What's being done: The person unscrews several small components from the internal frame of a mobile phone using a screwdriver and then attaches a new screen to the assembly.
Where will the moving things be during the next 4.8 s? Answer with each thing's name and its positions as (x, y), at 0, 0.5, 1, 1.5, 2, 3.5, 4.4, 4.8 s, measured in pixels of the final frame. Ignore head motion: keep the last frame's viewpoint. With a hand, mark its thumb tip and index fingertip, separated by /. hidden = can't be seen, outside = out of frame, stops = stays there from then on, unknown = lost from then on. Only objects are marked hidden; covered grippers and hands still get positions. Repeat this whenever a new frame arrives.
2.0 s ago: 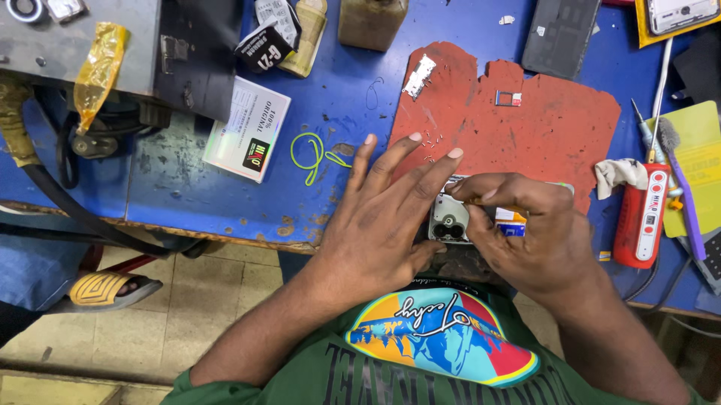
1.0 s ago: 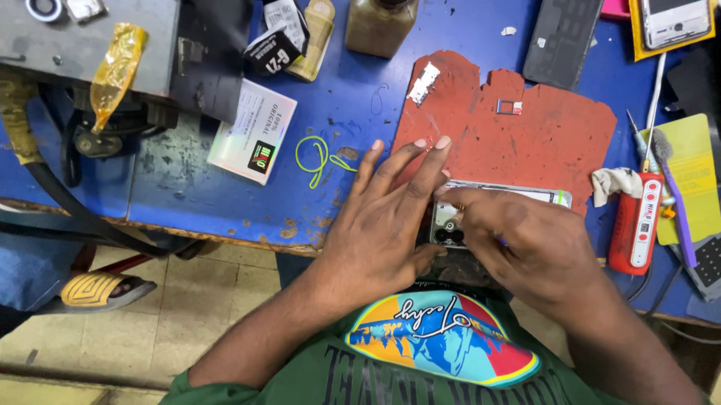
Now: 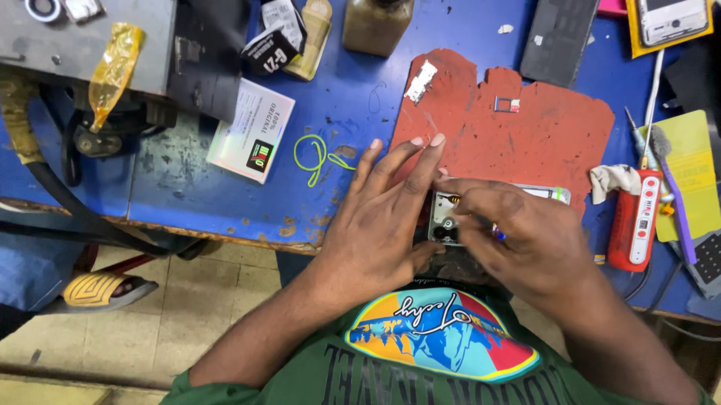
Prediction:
gold precision screwdriver: (460, 201) (480, 193) (516, 131) (522, 179) (516, 189) (483, 225) (471, 213) (456, 229)
left hand: (441, 247)/(435, 136) (444, 251)/(437, 137) (432, 209)/(417, 135) (428, 205)/(430, 193) (429, 208)/(429, 198) (442, 243)/(460, 154) (436, 242)/(447, 155) (433, 243)/(448, 151)
right hand: (456, 220)/(468, 201) (461, 199)/(489, 165) (495, 146)/(539, 114) (495, 190)/(554, 155) (490, 202)/(548, 168) (468, 225)/(505, 210) (455, 222)/(484, 205) (461, 249)/(473, 239)

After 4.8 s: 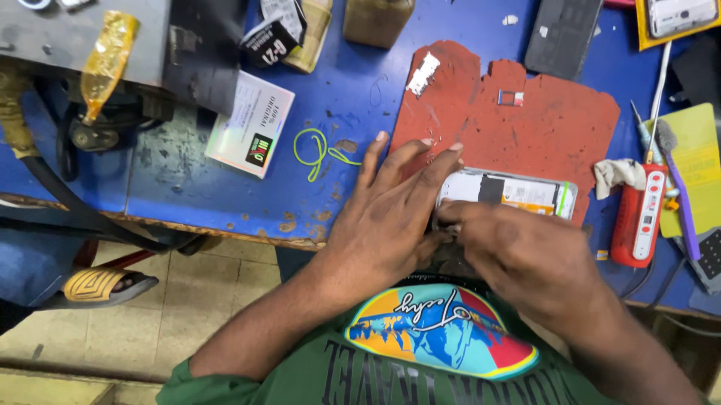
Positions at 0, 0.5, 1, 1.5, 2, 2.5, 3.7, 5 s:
gold precision screwdriver: (460, 226) (459, 222) (456, 220) (535, 142) (526, 144) (514, 183) (494, 221) (467, 225)
left hand: (435, 240)/(452, 148) (439, 242)/(451, 148) (437, 241)/(449, 147) (419, 199)/(417, 142) (418, 194)/(420, 153) (430, 198)/(427, 185) (443, 241)/(461, 157) (434, 241)/(451, 158)
right hand: (464, 246)/(477, 237) (462, 228)/(477, 219) (458, 229)/(470, 214) (508, 150)/(560, 125) (496, 153)/(553, 125) (484, 193)/(544, 165) (478, 221)/(519, 207) (468, 240)/(480, 232)

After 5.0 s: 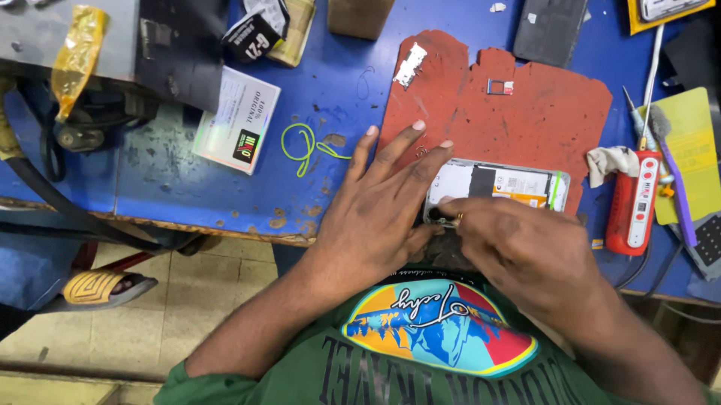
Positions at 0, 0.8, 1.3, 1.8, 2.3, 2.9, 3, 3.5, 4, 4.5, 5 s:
gold precision screwdriver: (460, 218) (456, 217) (511, 116) (506, 124) (503, 175) (494, 191) (498, 195) (488, 237) (473, 235) (455, 230) (446, 234)
left hand: (429, 235)/(443, 150) (434, 234)/(446, 145) (404, 186)/(401, 130) (404, 182)/(401, 144) (415, 187)/(411, 179) (422, 195)/(415, 190) (434, 203)/(426, 190) (438, 231)/(455, 148) (437, 232)/(451, 146) (433, 234)/(447, 147) (433, 232)/(443, 146)
right hand: (461, 234)/(472, 225) (457, 230)/(469, 209) (485, 129)/(534, 103) (480, 132)/(535, 102) (475, 184)/(533, 156) (470, 201)/(520, 173) (476, 205)/(531, 177) (471, 245)/(507, 231) (457, 244)/(487, 239) (446, 243)/(476, 227) (447, 248)/(464, 238)

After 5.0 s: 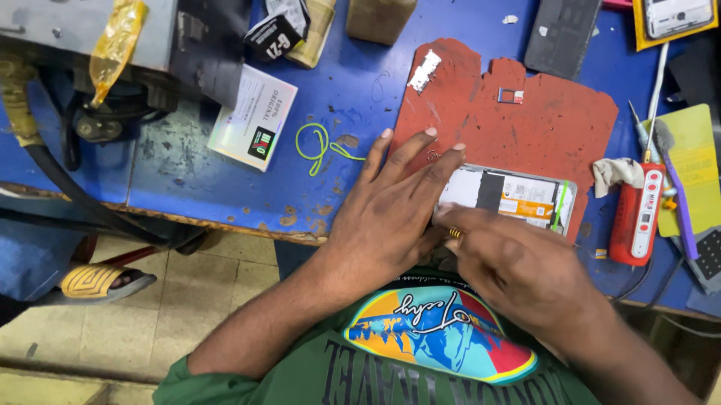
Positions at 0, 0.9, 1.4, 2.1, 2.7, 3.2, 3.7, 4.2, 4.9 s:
gold precision screwdriver: (460, 234) (463, 228) (458, 229) (499, 125) (522, 177) (513, 197) (534, 205) (499, 238) hidden
left hand: (444, 233)/(459, 148) (441, 232)/(462, 144) (446, 231)/(461, 140) (412, 185)/(417, 136) (433, 193)/(431, 181) (431, 197)/(429, 190) (458, 237)/(465, 174) (445, 230)/(468, 154) (441, 228)/(461, 153)
right hand: (460, 248)/(479, 238) (455, 244)/(478, 221) (453, 246)/(475, 230) (478, 134)/(519, 108) (497, 188)/(557, 159) (488, 203)/(545, 181) (510, 215)/(569, 189) (483, 245)/(510, 252) (480, 264)/(502, 250)

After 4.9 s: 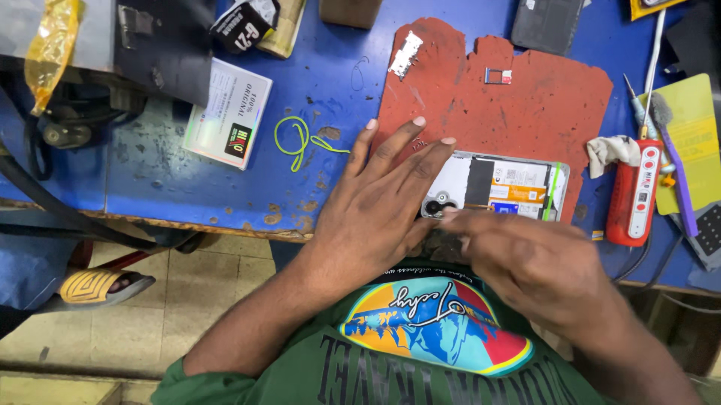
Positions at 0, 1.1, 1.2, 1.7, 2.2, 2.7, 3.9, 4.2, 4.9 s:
gold precision screwdriver: hidden (466, 230) (465, 228) (466, 226) (519, 145) (498, 134) (669, 192) (630, 199) (597, 190)
left hand: (429, 223)/(444, 145) (431, 226)/(447, 144) (431, 228)/(444, 143) (434, 227)/(448, 142) (411, 182)/(410, 123) (401, 175)/(401, 133) (471, 238)/(500, 141) (454, 232)/(486, 147) (446, 240)/(468, 150)
right hand: (468, 259)/(486, 247) (463, 247)/(491, 240) (460, 235)/(474, 220) (456, 239)/(478, 223) (495, 160)/(550, 130) (477, 144)/(523, 124) (628, 184)/(713, 169) (602, 200)/(642, 191) (563, 194)/(623, 175)

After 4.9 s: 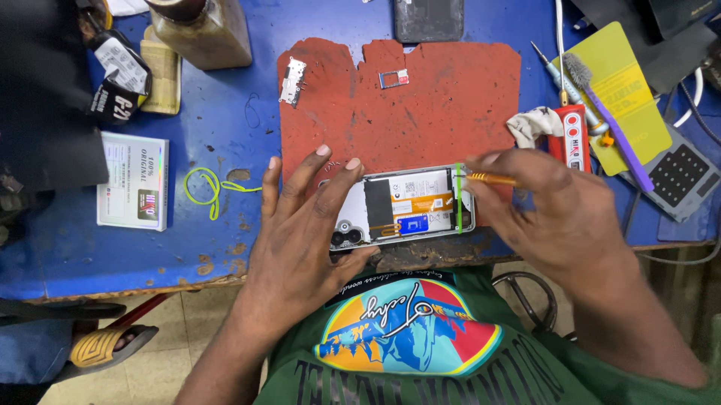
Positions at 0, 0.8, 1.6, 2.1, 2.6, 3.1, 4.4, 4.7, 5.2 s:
gold precision screwdriver: (496, 179) (474, 184) (485, 179) (392, 137) (399, 172) (401, 193) (403, 195) (402, 196) (555, 171)
left hand: (374, 255)/(352, 169) (370, 256)/(347, 168) (370, 259)/(345, 166) (295, 209)/(277, 170) (327, 219)/(309, 186) (326, 219)/(320, 213) (331, 221)/(328, 214) (333, 222)/(327, 213) (352, 241)/(358, 231)
right hand: (470, 187)/(511, 160) (468, 186)/(493, 176) (463, 183)/(487, 157) (378, 154)/(405, 125) (379, 185)/(421, 153) (382, 207)/(422, 175) (387, 208)/(425, 180) (385, 209)/(424, 182) (522, 176)/(590, 167)

